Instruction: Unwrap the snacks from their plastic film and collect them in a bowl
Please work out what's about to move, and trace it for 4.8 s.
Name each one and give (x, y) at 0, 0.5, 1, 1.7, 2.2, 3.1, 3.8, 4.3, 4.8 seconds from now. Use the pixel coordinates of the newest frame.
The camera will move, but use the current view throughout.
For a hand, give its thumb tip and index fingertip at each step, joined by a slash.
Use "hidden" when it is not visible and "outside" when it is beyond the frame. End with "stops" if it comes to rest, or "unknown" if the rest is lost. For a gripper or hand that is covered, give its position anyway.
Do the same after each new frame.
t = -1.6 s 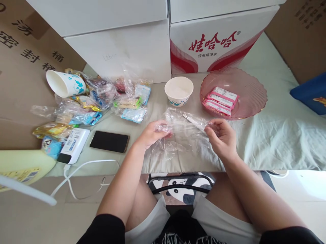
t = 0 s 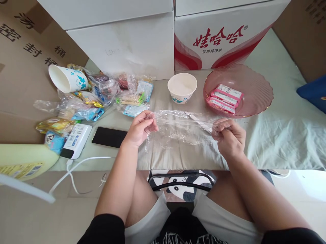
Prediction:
clear plastic film sheet: (182, 126) (181, 122) (178, 122) (179, 131) (180, 133) (181, 135) (185, 140) (184, 133) (182, 135)
left hand: (155, 121)/(152, 118) (155, 123)/(148, 124) (143, 123)/(142, 125) (159, 128)/(161, 129) (161, 139)/(164, 125) (171, 127)/(168, 131) (183, 152)/(185, 135) (175, 142)/(174, 131) (160, 126)/(167, 127)
right hand: (217, 128)/(219, 133) (217, 126)/(216, 133) (215, 125)/(214, 130) (216, 126)/(216, 128) (215, 126)/(215, 128) (217, 129)/(215, 130) (214, 126)/(212, 128) (218, 125)/(216, 126) (203, 129)/(203, 129)

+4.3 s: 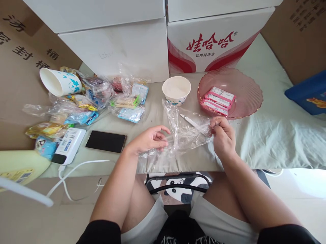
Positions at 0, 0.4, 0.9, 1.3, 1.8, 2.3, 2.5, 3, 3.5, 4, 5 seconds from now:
clear plastic film sheet: (179, 136) (177, 137) (177, 126) (180, 127) (179, 146) (183, 150) (183, 151) (175, 145) (180, 150) (178, 150) (180, 161)
left hand: (170, 145)/(169, 134) (155, 130)/(162, 130) (155, 129)/(154, 132) unknown
right hand: (212, 127)/(210, 129) (197, 131)/(198, 132) (210, 124)/(201, 128) (205, 128)/(207, 129) (211, 142)/(209, 140) (216, 140)/(212, 138) (215, 140)/(211, 139) (213, 143)/(210, 147) (226, 142)/(213, 152) (218, 144)/(214, 153) (211, 147)/(212, 159)

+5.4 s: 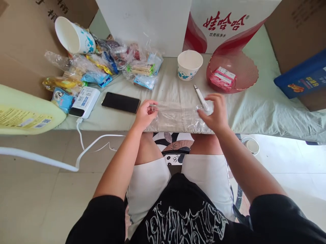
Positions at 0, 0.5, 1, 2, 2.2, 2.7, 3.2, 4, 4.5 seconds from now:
clear plastic film sheet: (177, 117) (171, 109) (163, 113) (169, 119) (169, 123) (169, 122) (168, 123) (161, 119) (165, 121)
left hand: (157, 112)/(157, 105) (143, 101)/(148, 95) (160, 109)/(157, 108) (164, 115)/(163, 106) (163, 113)/(163, 111) (158, 113)/(162, 111) (163, 114)/(161, 112) (157, 109)/(152, 104) (163, 113)/(158, 104)
right hand: (196, 111)/(199, 102) (171, 105)/(175, 108) (168, 113)/(171, 112) (181, 115)/(179, 117) (181, 113)/(178, 114) (181, 107)/(182, 119) (175, 111)/(181, 118) (168, 117)/(169, 106) (173, 114)/(174, 111)

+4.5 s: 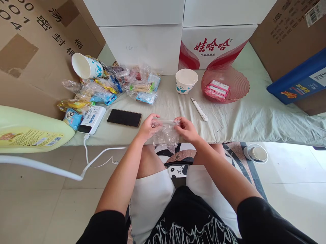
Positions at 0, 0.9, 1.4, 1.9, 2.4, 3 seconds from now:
clear plastic film sheet: (166, 134) (166, 130) (167, 128) (167, 126) (171, 127) (172, 119)
left hand: (163, 127)/(159, 118) (164, 127)/(162, 125) (163, 123)/(160, 121) (157, 122)/(159, 124) (165, 126)/(165, 125) (166, 115)/(166, 114)
right hand: (173, 127)/(174, 123) (174, 127)/(176, 119) (174, 124)/(174, 123) (176, 126)/(175, 126) (178, 123)/(178, 127) (175, 118)/(175, 116)

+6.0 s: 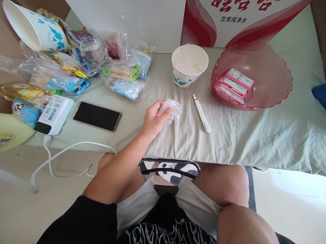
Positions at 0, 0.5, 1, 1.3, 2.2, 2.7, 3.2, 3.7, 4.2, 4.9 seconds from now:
clear plastic film sheet: (172, 110) (171, 110) (167, 108) (159, 100) hidden hidden hidden hidden hidden hidden
film-wrapped green snack packs: (122, 70) (122, 70) (122, 70) (122, 70) (122, 70) (122, 70) (127, 66) (131, 47) (155, 65) (115, 81)
left hand: (175, 107)/(169, 110) (174, 107)/(169, 111) (169, 109)/(165, 111) (159, 100)/(154, 96) (193, 27)/(197, 27) unknown

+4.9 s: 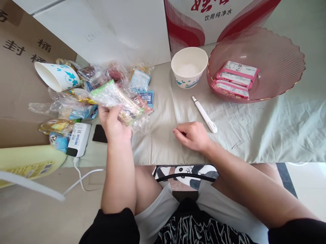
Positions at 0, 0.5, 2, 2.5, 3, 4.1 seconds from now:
white utility knife: (205, 115) (205, 115) (201, 110) (181, 115) (187, 119) (187, 111)
film-wrapped green snack packs: (118, 103) hidden (164, 112) (167, 111) (150, 106) (179, 123)
right hand: (175, 130)/(185, 138) (175, 131)/(185, 138) (203, 116)/(206, 112) (187, 123)/(184, 130) (192, 123)/(191, 128) (200, 122)/(192, 119)

